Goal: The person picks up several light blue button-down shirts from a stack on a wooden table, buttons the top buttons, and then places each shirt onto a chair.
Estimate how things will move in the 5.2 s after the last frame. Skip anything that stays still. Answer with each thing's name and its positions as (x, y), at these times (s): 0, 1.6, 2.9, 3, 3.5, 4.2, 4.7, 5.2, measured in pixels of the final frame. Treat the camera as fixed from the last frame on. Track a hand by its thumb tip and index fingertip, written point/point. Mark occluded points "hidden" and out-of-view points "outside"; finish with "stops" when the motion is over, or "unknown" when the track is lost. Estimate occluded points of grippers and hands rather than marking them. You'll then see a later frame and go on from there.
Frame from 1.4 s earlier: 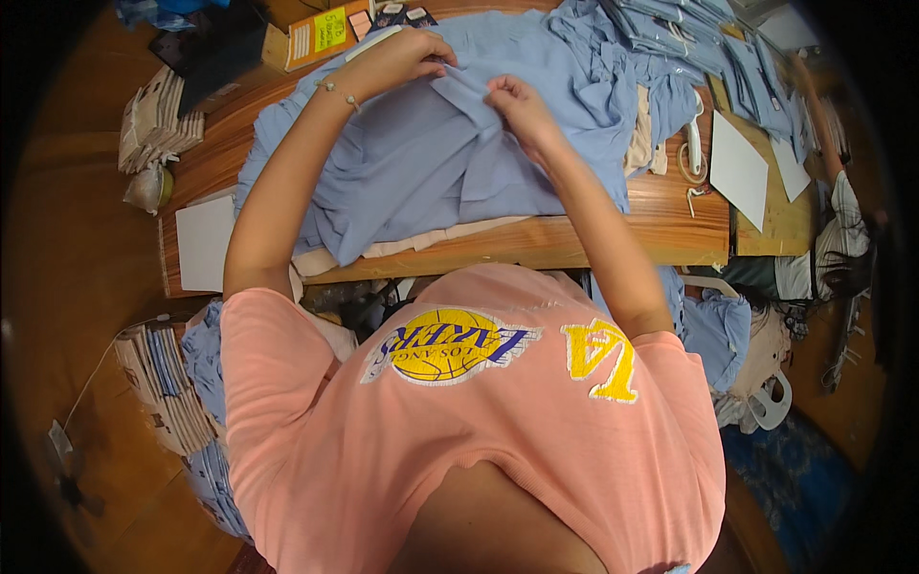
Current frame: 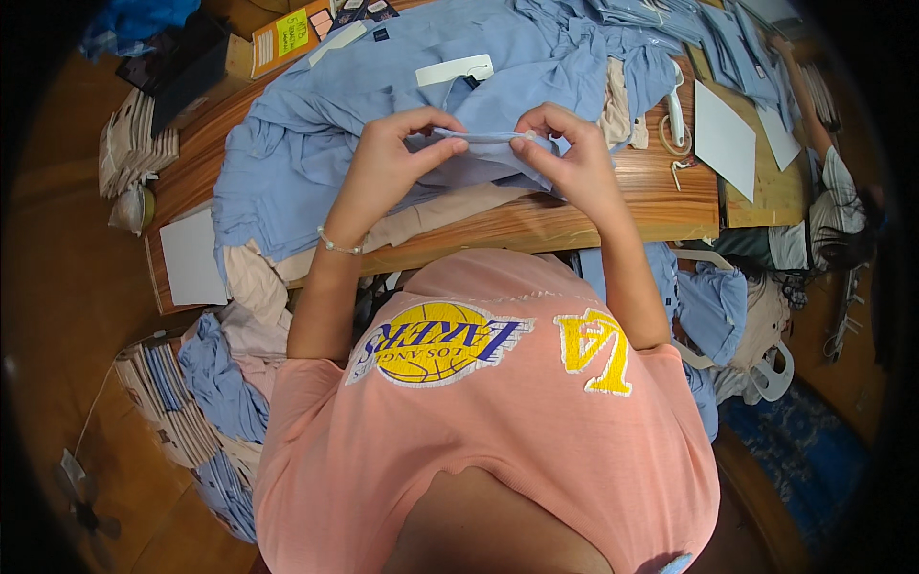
light blue button-down shirt: (481, 129) (480, 133) (627, 283) (631, 330) (638, 459) (649, 519) (731, 487) (694, 437)
left hand: (458, 145)/(457, 134) (445, 126)/(427, 94) (394, 165)/(432, 141) (443, 201)/(481, 188) (591, 310)/(575, 310) (655, 445)/(661, 424) (805, 457)/(808, 452) (682, 391)/(685, 392)
right hand: (516, 144)/(521, 136) (537, 137)/(546, 118) (767, 409)/(779, 378) (747, 450)/(763, 424) (685, 547)/(699, 534) (654, 564)/(662, 557) (723, 555)/(726, 550) (663, 483)/(665, 481)

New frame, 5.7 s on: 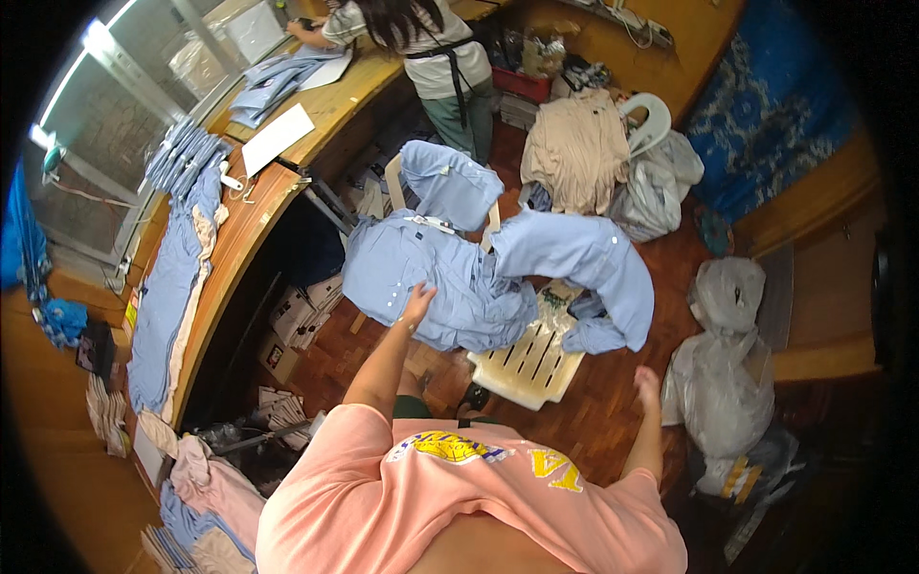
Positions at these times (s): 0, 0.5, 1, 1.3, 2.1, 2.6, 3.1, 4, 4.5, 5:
light blue button-down shirt: (165, 301) (165, 301) (165, 301) (165, 301) (167, 296) (166, 312) (160, 325) (187, 331) (172, 326) (95, 288)
left hand: (433, 288)/(423, 282) (391, 368)/(390, 372) (321, 370)/(320, 364) (269, 363)/(272, 354) (173, 366)/(170, 365) (166, 382)/(164, 376) (157, 406)/(157, 394) (164, 319)/(162, 314) (142, 306)/(141, 301) (52, 309)/(51, 307)
right hand: (635, 374)/(633, 370) (593, 438)/(592, 438) (534, 373)/(535, 377) (406, 328)/(409, 335) (196, 303)/(190, 299) (188, 282)/(188, 281) (202, 265)/(199, 268) (169, 311)/(173, 309) (148, 307)/(151, 306) (67, 286)/(58, 271)

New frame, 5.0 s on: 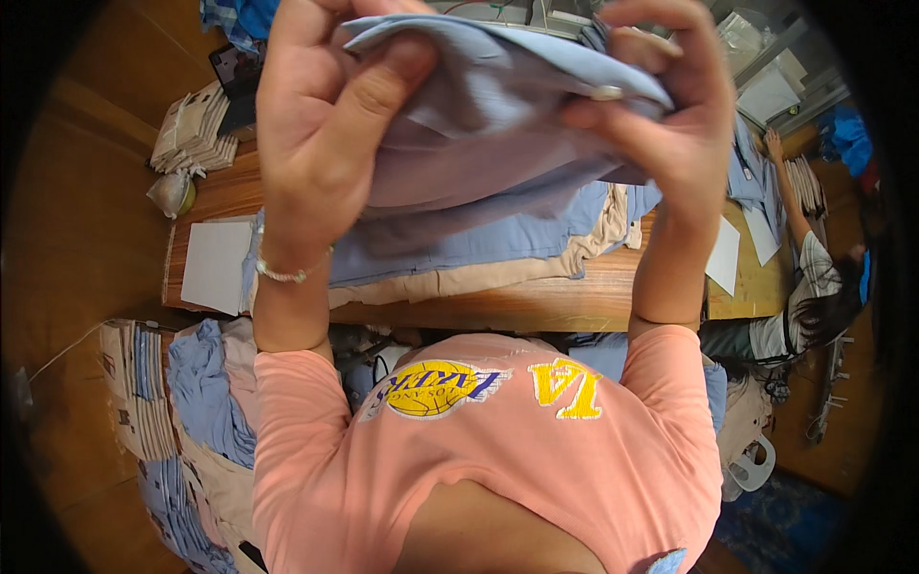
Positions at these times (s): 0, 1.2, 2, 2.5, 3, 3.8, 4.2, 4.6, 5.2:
light blue button-down shirt: (488, 122) (454, 131) (472, 187) (460, 186) stops
left hand: (385, 39)/(375, 17) outside (444, 227)/(438, 220) (436, 235)/(433, 227) (434, 230)/(433, 221) stops
right hand: (574, 117)/(602, 23) outside (498, 226)/(503, 220) (490, 230)/(495, 225) (492, 229)/(495, 222) (494, 223)/(497, 218) (494, 226)/(497, 219) (495, 228)/(499, 222) (494, 235)/(496, 227)

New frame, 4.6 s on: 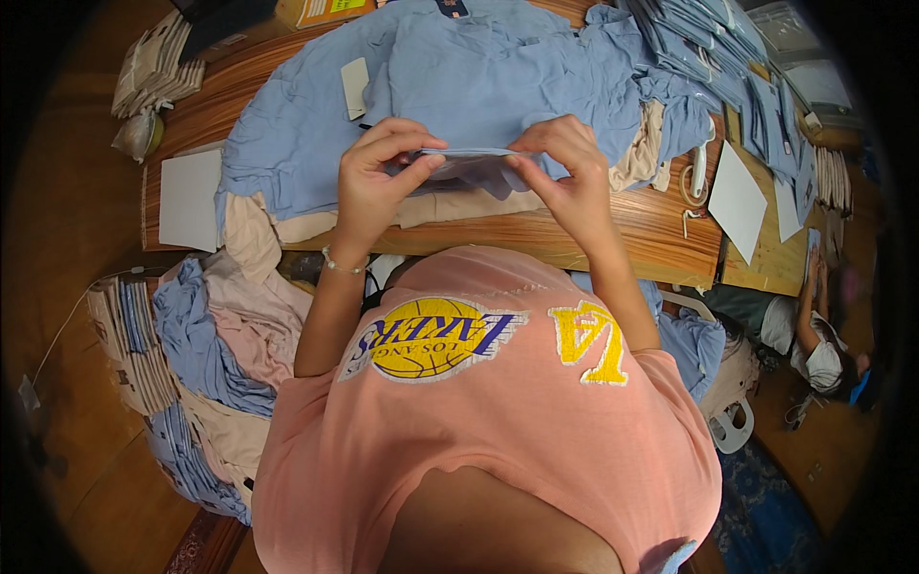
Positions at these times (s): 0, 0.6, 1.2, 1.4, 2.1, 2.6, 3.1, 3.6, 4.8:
light blue button-down shirt: (471, 100) (473, 100) (399, 136) (357, 154) (375, 148) (438, 148) (432, 88) (478, 57) (473, 162)
left hand: (435, 161)/(438, 143) (432, 156)/(436, 144) (242, 230)/(251, 217) (272, 32)/(246, 4) (215, 218)/(231, 207) (263, 190)/(278, 174) (176, 138)/(192, 114) (182, 162)/(197, 143) (471, 122)/(467, 119)
right hand: (514, 162)/(520, 154) (512, 169)/(516, 159) (513, 88)/(520, 82) (439, 134)/(453, 137) (513, 93)/(504, 91) (590, 89)/(589, 91) (699, 37)/(680, 29) (767, 129)/(756, 121) (492, 128)/(499, 125)

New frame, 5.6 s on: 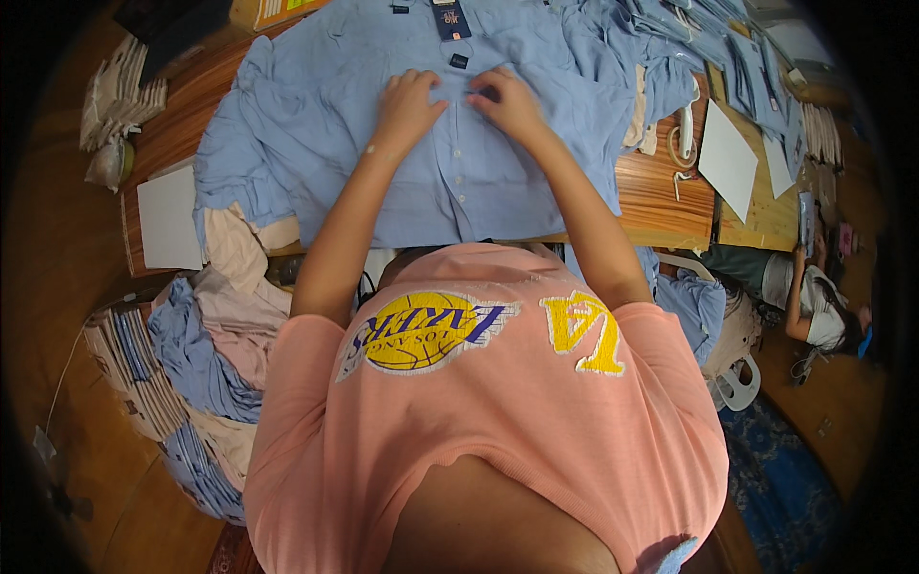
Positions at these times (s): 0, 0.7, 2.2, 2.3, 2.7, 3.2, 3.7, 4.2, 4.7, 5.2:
light blue button-down shirt: (452, 143) (450, 159) (625, 331) stops
light blue button-down shirt: (468, 133) (468, 133) (468, 133) (468, 133) (404, 110) (396, 96) (438, 157) stops
left hand: (440, 101)/(433, 84) (302, 225)/(299, 229) (519, 243)/(520, 227) (499, 231)/(499, 216) (319, 188)/(312, 178) (316, 180)/(312, 177) (415, 199)/(411, 190) (441, 136)/(430, 127) (448, 129)/(449, 116) (451, 119)/(448, 106)
right hand: (480, 98)/(487, 91) (623, 209)/(627, 212) (585, 313)/(585, 308) (589, 299)/(590, 293) (522, 144)/(521, 136) (526, 130)/(528, 127) (511, 157)/(514, 154) (455, 122)/(462, 120) (459, 125)/(459, 120) (453, 130)/(464, 115)

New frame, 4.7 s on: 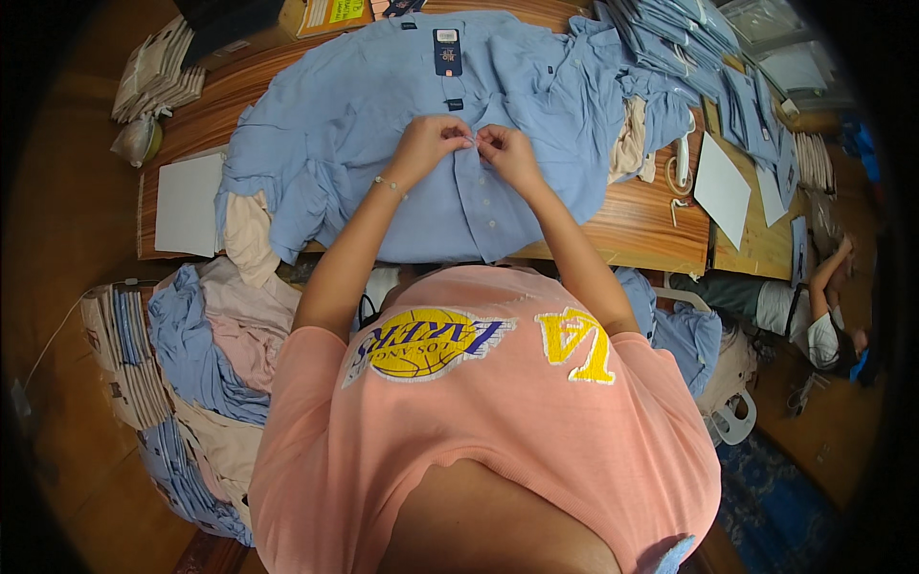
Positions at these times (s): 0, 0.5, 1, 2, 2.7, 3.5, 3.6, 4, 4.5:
light blue button-down shirt: (459, 172) (457, 170) (434, 51) (484, 118) (471, 123) (465, 128) stops
left hand: (467, 145)/(469, 133) (472, 135)/(469, 123) outside (471, 173)/(467, 155) (449, 178)/(444, 166) (440, 188)/(433, 173) stops
right hand: (476, 145)/(476, 140) (472, 146)/(482, 134) outside (491, 162)/(494, 154) (495, 169)/(497, 162) stops

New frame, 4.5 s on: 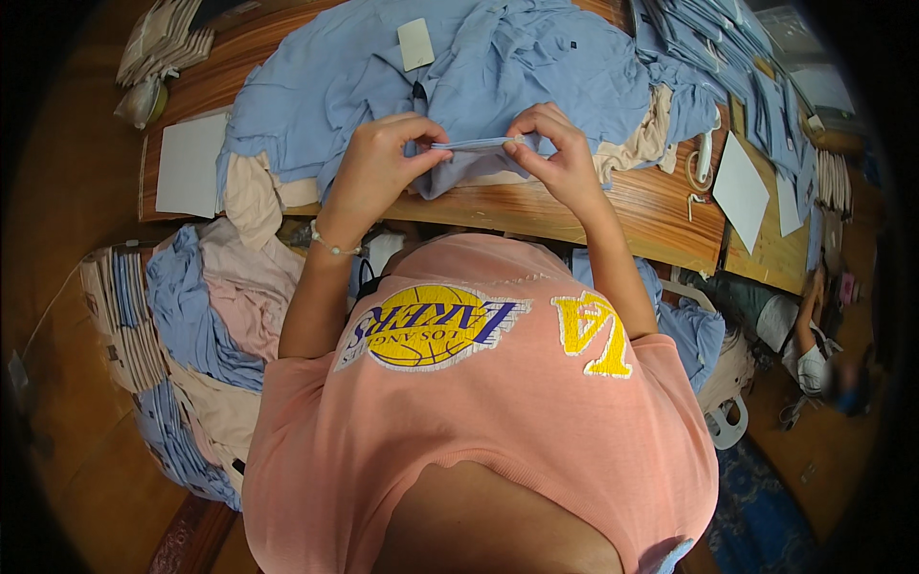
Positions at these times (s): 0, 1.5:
light blue button-down shirt: (481, 98) (493, 60)
left hand: (447, 156)/(438, 141) outside
right hand: (510, 148)/(514, 142) (734, 9)/(736, 6)

